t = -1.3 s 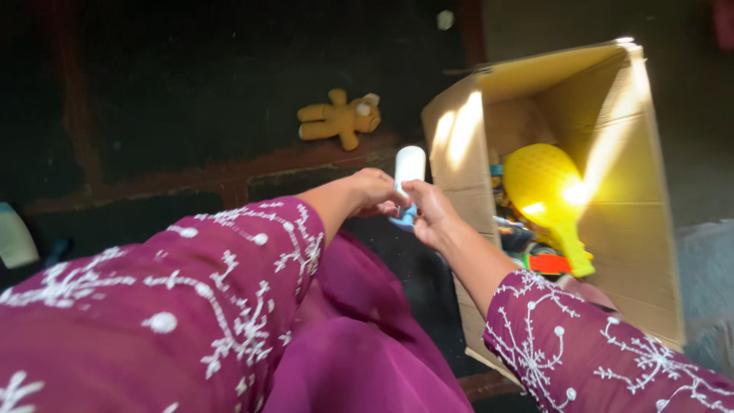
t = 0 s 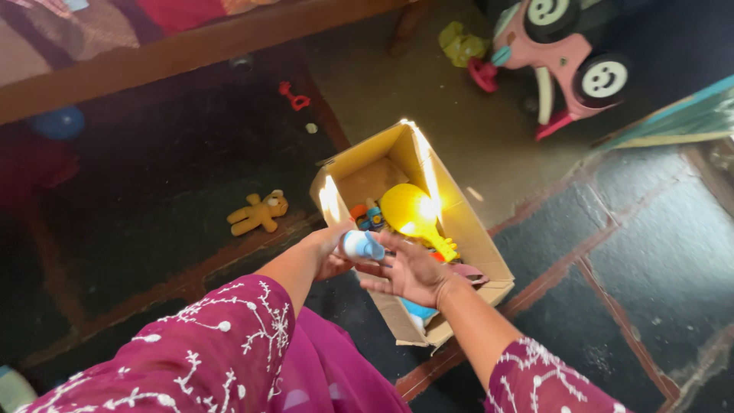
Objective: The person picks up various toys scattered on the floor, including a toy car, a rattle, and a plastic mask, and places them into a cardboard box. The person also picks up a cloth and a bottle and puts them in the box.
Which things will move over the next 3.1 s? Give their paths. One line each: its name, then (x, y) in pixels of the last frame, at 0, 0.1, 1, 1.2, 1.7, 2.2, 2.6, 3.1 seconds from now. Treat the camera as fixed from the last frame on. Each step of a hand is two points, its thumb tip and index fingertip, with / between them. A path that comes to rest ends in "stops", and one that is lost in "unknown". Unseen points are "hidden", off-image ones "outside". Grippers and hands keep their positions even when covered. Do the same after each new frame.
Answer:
white bottle with blue cap: (361, 244) (366, 248) (413, 263) (433, 265) (449, 269) (411, 247) (403, 232) (403, 232)
left hand: (355, 218)/(371, 236) (357, 224)/(368, 241) (399, 240)/(402, 254) (410, 243)/(410, 255) (405, 257)/(401, 271) (402, 257)/(397, 269) (390, 248)/(386, 262) (327, 258)/(322, 266)
right hand: (385, 238)/(365, 238) (372, 257)/(368, 236) (413, 271)/(417, 259) (441, 273)/(445, 262) (450, 275)/(447, 264) (430, 272)/(419, 254) (416, 273)/(410, 261) (365, 265)/(363, 250)

